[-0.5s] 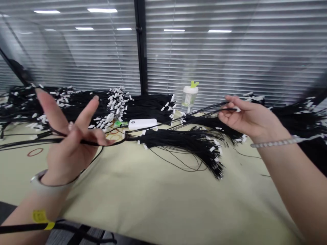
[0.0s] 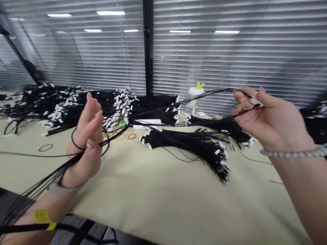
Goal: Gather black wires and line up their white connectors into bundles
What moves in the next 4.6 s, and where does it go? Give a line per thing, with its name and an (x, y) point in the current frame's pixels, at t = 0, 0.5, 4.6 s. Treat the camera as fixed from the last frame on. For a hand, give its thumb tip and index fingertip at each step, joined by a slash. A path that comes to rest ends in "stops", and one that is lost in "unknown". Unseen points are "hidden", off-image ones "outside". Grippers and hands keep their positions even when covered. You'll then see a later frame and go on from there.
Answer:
bunch of long black wires with white connectors: (120, 133) (126, 142) hidden
left hand: (104, 141)/(103, 115) (105, 141)/(110, 123) unknown
right hand: (254, 94)/(248, 91) (244, 99)/(240, 95) unknown

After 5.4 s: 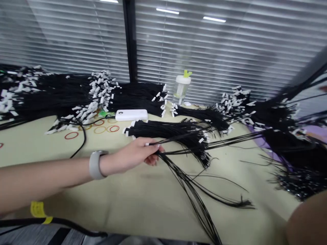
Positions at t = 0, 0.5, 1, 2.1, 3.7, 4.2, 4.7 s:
bunch of long black wires with white connectors: (171, 158) (158, 153) (155, 159) (159, 170) (165, 174) (161, 169) (162, 171)
left hand: (163, 145)/(164, 152) (152, 147)/(153, 155) (148, 146)/(152, 155) (143, 139)/(144, 151) (145, 143)/(147, 156) stops

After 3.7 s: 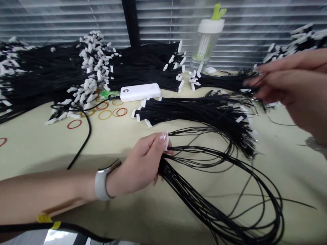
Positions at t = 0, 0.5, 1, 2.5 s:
bunch of long black wires with white connectors: (204, 180) (199, 177) (199, 177) (194, 189)
left hand: (167, 134)/(170, 152) (168, 136)/(170, 154) (166, 134)/(168, 153) (177, 148)/(172, 169)
right hand: (256, 88)/(251, 82) (207, 140)/(208, 142) unknown

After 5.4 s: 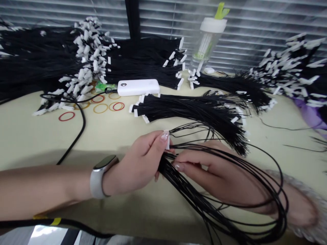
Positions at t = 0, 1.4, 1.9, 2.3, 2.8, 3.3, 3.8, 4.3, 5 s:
bunch of long black wires with white connectors: (204, 187) (202, 172) (202, 172) (202, 175) (200, 184) (199, 186) (200, 188) (202, 191) (206, 186)
left hand: (169, 133)/(169, 152) (165, 129)/(168, 144) (166, 129)/(167, 144) (168, 135)/(169, 150) (172, 138)/(170, 157) (174, 140)/(171, 159) (175, 145)/(172, 164) (176, 148)/(172, 166) (174, 139)/(170, 158)

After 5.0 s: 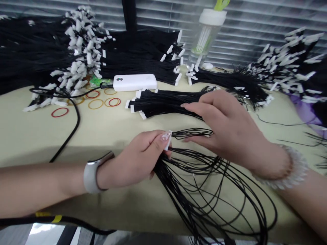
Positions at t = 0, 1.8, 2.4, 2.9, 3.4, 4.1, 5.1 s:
bunch of long black wires with white connectors: (202, 180) (194, 182) (197, 183) (199, 186) (198, 186) (197, 185) (198, 182)
left hand: (170, 134)/(167, 153) (164, 131)/(166, 149) (163, 131)/(164, 148) (164, 131)/(164, 147) (165, 131)/(164, 149) (165, 133)/(164, 149) (167, 126)/(172, 138)
right hand: (189, 134)/(187, 107) (185, 169)/(182, 180) (173, 158)/(168, 171) (171, 157)/(175, 173) (172, 159)/(177, 176) (171, 159)/(172, 171) (205, 160)/(212, 168)

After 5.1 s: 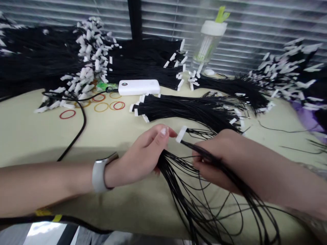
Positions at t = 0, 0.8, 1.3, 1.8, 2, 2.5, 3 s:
bunch of long black wires with white connectors: (199, 185) (191, 175) (189, 187) (190, 189) (190, 191) (190, 197) (197, 191)
left hand: (170, 130)/(174, 142) (168, 131)/(169, 146) (171, 142)/(173, 160) (173, 145)/(174, 167) (173, 146)/(173, 168) (178, 156)/(167, 174) (175, 145)/(173, 163)

